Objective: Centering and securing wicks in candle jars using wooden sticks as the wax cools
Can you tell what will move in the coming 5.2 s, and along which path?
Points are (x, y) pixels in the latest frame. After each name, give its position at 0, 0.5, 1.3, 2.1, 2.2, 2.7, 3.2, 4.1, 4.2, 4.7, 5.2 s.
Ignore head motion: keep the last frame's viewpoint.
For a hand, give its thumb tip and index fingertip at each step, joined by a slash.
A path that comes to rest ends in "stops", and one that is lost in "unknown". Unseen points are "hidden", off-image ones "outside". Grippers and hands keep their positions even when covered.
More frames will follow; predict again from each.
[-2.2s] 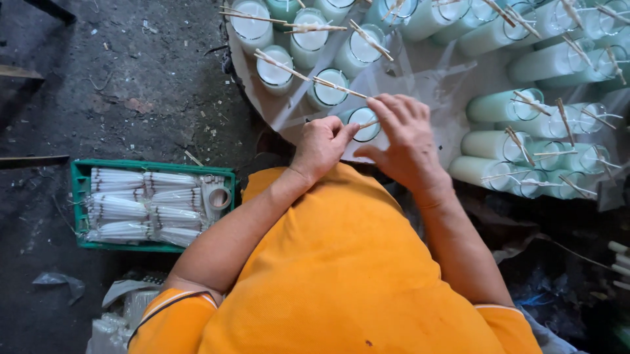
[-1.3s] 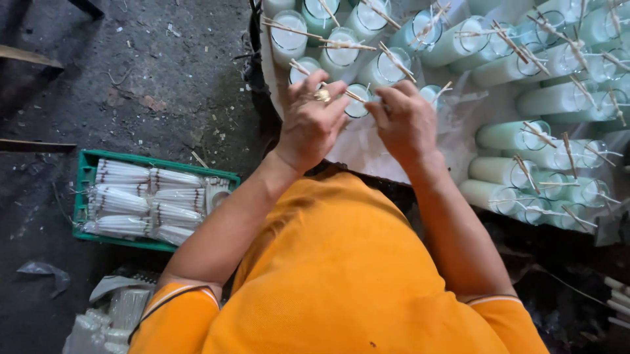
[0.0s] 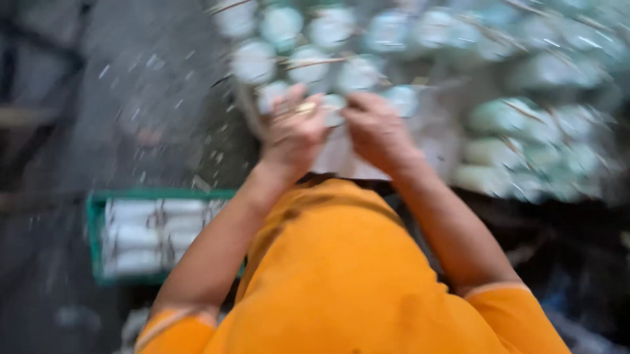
white glass candle jar: (482, 180) (482, 180) (411, 156) (398, 148) (398, 148) (401, 149) (400, 148) (389, 144) (380, 140) (370, 135) (370, 135)
left hand: (335, 120)/(323, 113) (351, 133)/(349, 107) (399, 168)/(401, 148) (389, 148)/(390, 133) (392, 146)/(392, 131) (393, 144)/(392, 127) (393, 143)/(390, 127) (341, 178)/(334, 169) (338, 177)/(332, 167) (335, 186)/(332, 174) (359, 192)/(357, 176)
right hand: (353, 119)/(345, 119) (498, 189)/(505, 187) (416, 169)/(419, 179) (411, 145)/(410, 152) (409, 145)/(409, 151) (419, 147)/(411, 156) (409, 150)/(418, 153) (380, 158)/(404, 132) (371, 154)/(390, 134) (509, 134)/(522, 131) (502, 130)/(510, 136)

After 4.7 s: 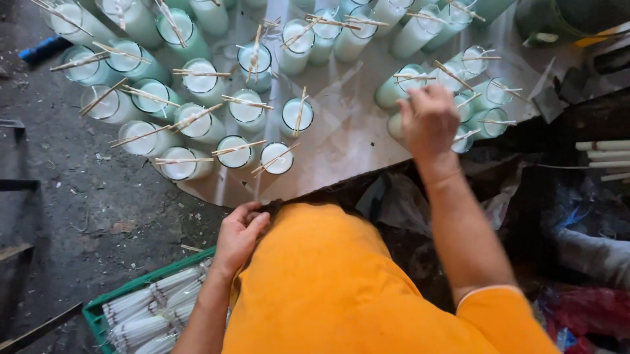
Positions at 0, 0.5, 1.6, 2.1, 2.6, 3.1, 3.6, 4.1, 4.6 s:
green glass candle jar: (401, 86) (394, 90) (337, 156) (339, 157) (341, 156) (343, 155) (342, 154) (336, 119) (322, 75)
left hand: (267, 215)/(263, 204) (284, 213)/(280, 198) (325, 163)/(325, 167) (329, 163)/(325, 171) (328, 162)/(329, 170) (329, 160)/(329, 167) (332, 162)/(328, 170) (315, 183)/(312, 181) (308, 192)/(308, 183)
right hand: (401, 102)/(409, 95) (397, 99)/(406, 102) (337, 157)/(338, 155) (339, 157)/(340, 157) (343, 153)/(345, 156) (349, 147)/(354, 140) (346, 151)/(350, 142) (335, 133)/(336, 91) (346, 101)/(369, 71)

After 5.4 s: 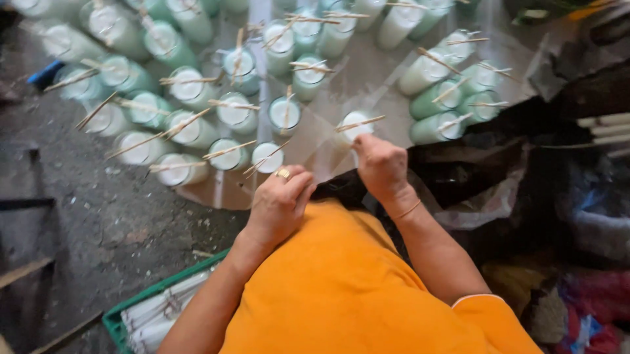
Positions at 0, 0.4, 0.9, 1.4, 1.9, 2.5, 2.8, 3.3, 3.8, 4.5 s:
white glass candle jar: (355, 128) (317, 147) (315, 146) (317, 147) stops
green glass candle jar: (437, 129) (437, 129) (437, 129) (437, 129) (437, 129) (437, 129) (437, 129) (437, 129) (437, 129) (415, 125)
left hand: (314, 185)/(313, 182) (303, 159)/(300, 168) (313, 152)/(304, 158) (303, 152)/(305, 158) (306, 150)/(306, 157) (285, 103)/(286, 104) (283, 16)/(292, 16) (306, 23)/(302, 25) (308, 20)/(301, 19) (303, 14)/outside
right hand: (353, 143)/(358, 148) (313, 168)/(319, 157) (314, 145)/(312, 144) (314, 145)/(318, 147) (318, 143)/(324, 144) (327, 45)/(329, 50) (315, 20)/outside (315, 18)/(319, 20) (314, 15)/(319, 14) (423, 85)/(443, 65)

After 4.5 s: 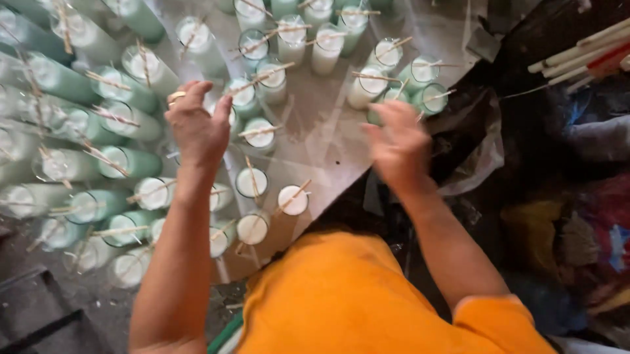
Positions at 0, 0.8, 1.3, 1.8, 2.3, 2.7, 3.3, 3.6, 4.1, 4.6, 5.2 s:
green glass candle jar: (373, 150) (345, 159) (285, 168) (293, 166) stops
green glass candle jar: (392, 99) (392, 99) (392, 99) (392, 99) (392, 99) (392, 99) (392, 99) (392, 99) (383, 130) (336, 189) (337, 193)
left hand: (228, 98)/(211, 85) (256, 183)/(245, 175) (277, 189)/(270, 191) (288, 162)/(289, 167) (282, 161)/(281, 167) (277, 164)/(281, 167) (278, 171)/(277, 173) (279, 170)/(275, 174) (284, 193)/(280, 198) (318, 208)/(314, 215) (328, 208)/(327, 211)
right hand: (363, 123)/(372, 104) (338, 169)/(359, 137) (323, 158)/(323, 144) (293, 159)/(302, 156) (288, 158)/(297, 157) (298, 160)/(298, 161) (297, 158)/(300, 144) (391, 123)/(402, 107) (382, 148)/(387, 146) (334, 207)/(339, 204) (338, 188)/(342, 187)

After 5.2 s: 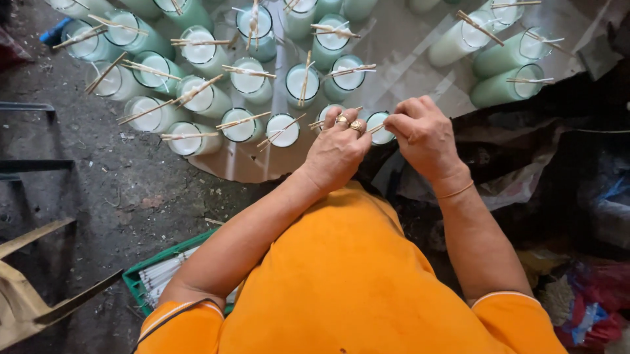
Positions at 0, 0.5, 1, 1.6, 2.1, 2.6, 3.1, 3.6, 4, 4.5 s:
white glass candle jar: (462, 38) (462, 38) (462, 38) (462, 38) (462, 38) (427, 58) (400, 77) stops
left hand: (367, 137)/(364, 140) (367, 132)/(365, 140) (370, 132)/(367, 138) (369, 132)/(367, 137) (370, 136)/(371, 133) (352, 125)/(347, 125) (375, 92)/(377, 94) (388, 85)/(389, 85) (387, 83)/(388, 84) (364, 75)/(375, 70)
right hand: (384, 124)/(389, 124) (383, 124)/(389, 127) (386, 120)/(390, 122) (394, 119)/(399, 116) (449, 66)/(465, 51) (432, 70)/(433, 74) (414, 76)/(419, 67) (404, 71)/(408, 70) (408, 73)/(413, 72) (393, 97)/(403, 58)

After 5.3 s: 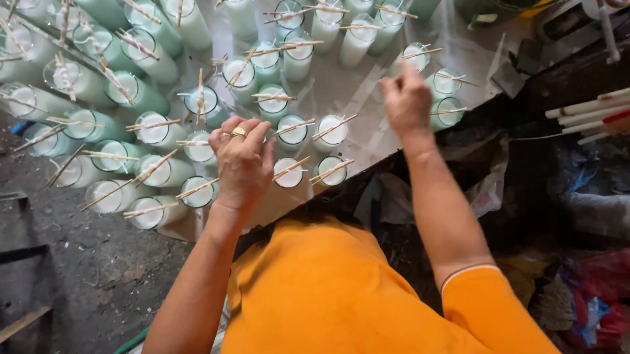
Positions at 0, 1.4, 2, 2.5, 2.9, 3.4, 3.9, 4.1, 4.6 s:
pale green glass candle jar: (412, 60) (379, 145) (381, 143) (383, 143) (384, 145) (366, 116) (348, 86) (341, 74) (331, 79)
green glass candle jar: (446, 113) (446, 113) (446, 113) (446, 113) (446, 113) (440, 115) (433, 123) (403, 133) (363, 151)
left hand: (272, 140)/(270, 128) (369, 157)/(367, 158) (370, 151)/(369, 153) (367, 151)/(369, 152) (365, 158)/(365, 155) (386, 157)/(396, 138) (351, 85)/(369, 63) (328, 88)/(334, 71) (313, 88)/(328, 77)
right hand: (381, 80)/(392, 67) (377, 143)/(376, 138) (381, 140)/(383, 145) (384, 146)/(394, 147) (398, 133)/(405, 129) (439, 127)/(446, 119) (437, 135)/(437, 133) (411, 147)/(411, 145) (368, 167)/(374, 157)

